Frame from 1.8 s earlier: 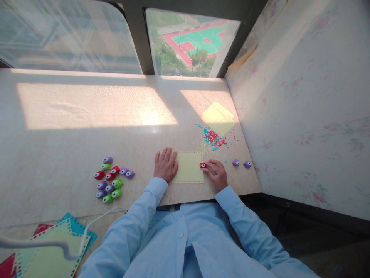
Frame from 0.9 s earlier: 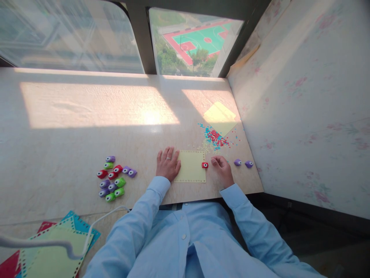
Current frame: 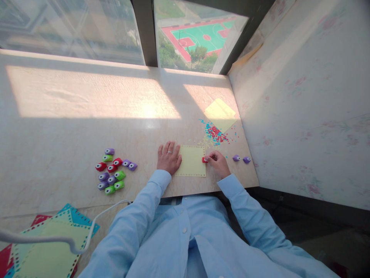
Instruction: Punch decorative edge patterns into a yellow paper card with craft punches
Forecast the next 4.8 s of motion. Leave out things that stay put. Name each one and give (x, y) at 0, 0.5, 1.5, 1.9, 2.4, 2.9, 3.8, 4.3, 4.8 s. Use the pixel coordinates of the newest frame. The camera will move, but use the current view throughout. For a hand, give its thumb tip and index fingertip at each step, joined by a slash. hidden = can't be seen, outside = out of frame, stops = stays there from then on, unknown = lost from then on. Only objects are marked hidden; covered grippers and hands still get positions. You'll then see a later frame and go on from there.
red craft punch: (205, 160) (205, 160) (205, 158) (205, 159) (209, 159) (218, 157) (222, 167) (235, 167) (239, 165)
right hand: (205, 157)/(209, 158) (205, 157)/(210, 157) (204, 156)/(207, 154) (208, 154)/(210, 152) (207, 161)/(206, 156) (217, 159)/(215, 153) (217, 164)/(224, 157) (231, 166)/(234, 163) (238, 164)/(238, 161)

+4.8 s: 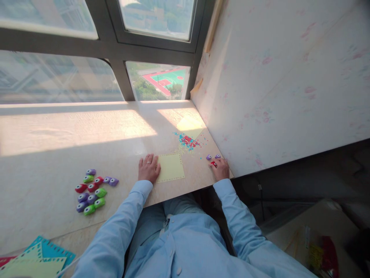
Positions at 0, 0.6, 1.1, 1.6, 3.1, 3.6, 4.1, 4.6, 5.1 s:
left hand: (158, 164)/(157, 157) (165, 168)/(165, 161) (185, 173)/(180, 167) (183, 173)/(180, 168) stops
right hand: (212, 162)/(211, 160) (187, 170)/(187, 161) (185, 171)/(184, 166) (186, 168)/(185, 163) (184, 164)/(182, 165) (185, 164)/(182, 165) (185, 162)/(183, 164) (190, 157)/(188, 159) (193, 156)/(190, 157)

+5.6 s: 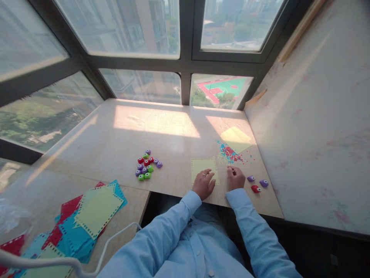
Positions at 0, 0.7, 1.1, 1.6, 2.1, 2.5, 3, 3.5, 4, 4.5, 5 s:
purple craft punch: (159, 164) (159, 164) (161, 166) (163, 169) (183, 174) (190, 174) stops
yellow paper card with punched edges: (204, 169) (204, 169) (204, 169) (204, 169) (204, 169) (202, 171) (196, 169) (205, 172) (210, 178) (208, 177) (205, 176)
left hand: (214, 180)/(215, 175) (159, 175)/(157, 167) (163, 171)/(163, 164) (164, 171)/(162, 165) (183, 177)/(184, 171) (190, 177)/(191, 172) stops
right hand: (230, 169)/(227, 168) (229, 169)/(228, 167) (229, 169)/(228, 168) (229, 169)/(227, 168) (220, 177)/(222, 171) (214, 177)/(216, 173) (210, 174)/(207, 176) (209, 174)/(209, 179) (220, 179)/(219, 181) (217, 177)/(215, 180) (215, 177)/(213, 178)

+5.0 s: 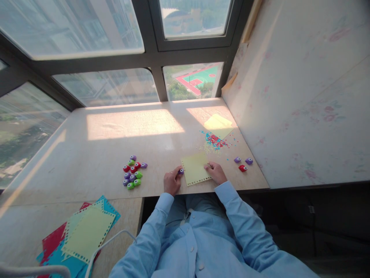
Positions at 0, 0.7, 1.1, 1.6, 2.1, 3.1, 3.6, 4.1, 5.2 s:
left hand: (179, 174)/(182, 167) (179, 175)/(182, 168) (179, 175)/(182, 168) (181, 174)/(182, 167) (180, 171)/(180, 167) (181, 171)/(180, 169) (182, 173)/(181, 170) (182, 172)/(181, 170) (182, 165)/(176, 177)
right hand: (205, 167)/(204, 168) (205, 167)/(205, 170) (205, 167)/(205, 169) (203, 165)/(203, 168) (197, 167)/(196, 160) (194, 169)/(192, 164) (194, 169)/(192, 164) (194, 169)/(192, 163) (210, 167)/(206, 166)

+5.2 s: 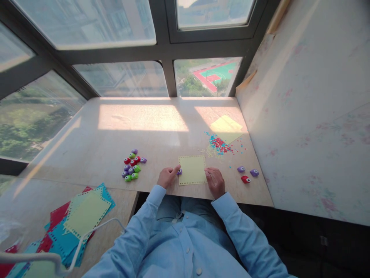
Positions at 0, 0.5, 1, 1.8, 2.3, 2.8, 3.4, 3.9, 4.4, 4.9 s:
purple craft punch: (179, 171) (180, 172) (180, 172) (180, 171) (180, 170) (180, 169) (176, 171) (171, 171) (168, 171) (166, 171)
right hand: (208, 173)/(204, 171) (211, 174)/(207, 173) (211, 174)/(207, 173) (208, 175)/(205, 176) (207, 176)/(204, 176) (206, 176)/(203, 176) (205, 178)/(202, 177) (205, 177)/(203, 176) (198, 180)/(197, 178) (177, 170)/(175, 170)

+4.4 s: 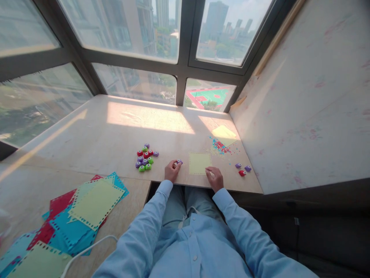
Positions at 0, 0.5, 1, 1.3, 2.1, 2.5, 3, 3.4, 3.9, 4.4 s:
purple craft punch: (179, 163) (178, 163) (178, 162) (177, 161) (177, 162) (178, 162) (210, 169) (215, 167) (218, 163) (215, 162)
left hand: (181, 162)/(179, 162) (180, 163)/(179, 162) (180, 163)/(179, 162) (180, 162)/(179, 162) (180, 163)/(178, 161) (180, 163)/(178, 162) (211, 170)/(209, 168) (212, 173)/(215, 169) (209, 171)/(203, 159) (208, 171)/(203, 161)
right hand: (207, 170)/(205, 169) (186, 164)/(184, 164) (191, 162)/(190, 163) (215, 151)/(217, 154) (228, 148)/(229, 149) (229, 160)/(229, 161) (216, 169)/(213, 168) (215, 169)/(215, 165) (220, 165)/(215, 162) (217, 165)/(212, 161)

